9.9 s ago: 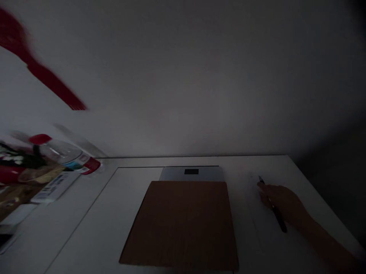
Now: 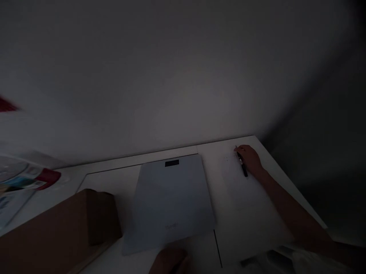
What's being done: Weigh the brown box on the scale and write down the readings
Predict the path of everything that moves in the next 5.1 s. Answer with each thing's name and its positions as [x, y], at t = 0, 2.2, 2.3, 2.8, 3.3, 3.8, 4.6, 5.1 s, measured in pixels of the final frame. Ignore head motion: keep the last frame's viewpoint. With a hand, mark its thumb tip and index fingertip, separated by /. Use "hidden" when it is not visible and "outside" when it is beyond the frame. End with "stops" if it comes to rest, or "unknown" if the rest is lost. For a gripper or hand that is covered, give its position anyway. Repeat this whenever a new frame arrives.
brown cardboard box: [60, 234] [153, 206] [163, 203] [169, 206] [171, 210] stops
black pen: [241, 162] [235, 166] [235, 166] [235, 166] [237, 163] stops
right hand: [241, 154]/[233, 151] [211, 261]/[206, 206] [217, 251]/[211, 204] [226, 230]/[216, 203] [236, 158]/[239, 159] stops

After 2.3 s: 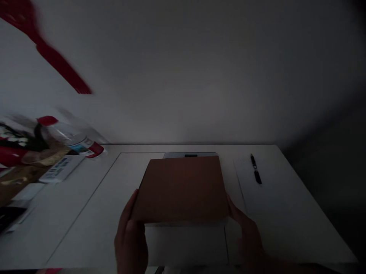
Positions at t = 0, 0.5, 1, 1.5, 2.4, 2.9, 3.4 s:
brown cardboard box: [182, 190] [187, 193] [188, 198] stops
left hand: [144, 209]/[133, 192] [141, 216]/[137, 199] [138, 198]/[138, 211] [137, 204]/[138, 212] [137, 207]/[137, 211] unknown
right hand: [231, 242]/[229, 199] [240, 226]/[232, 199] [254, 163]/[257, 165] stops

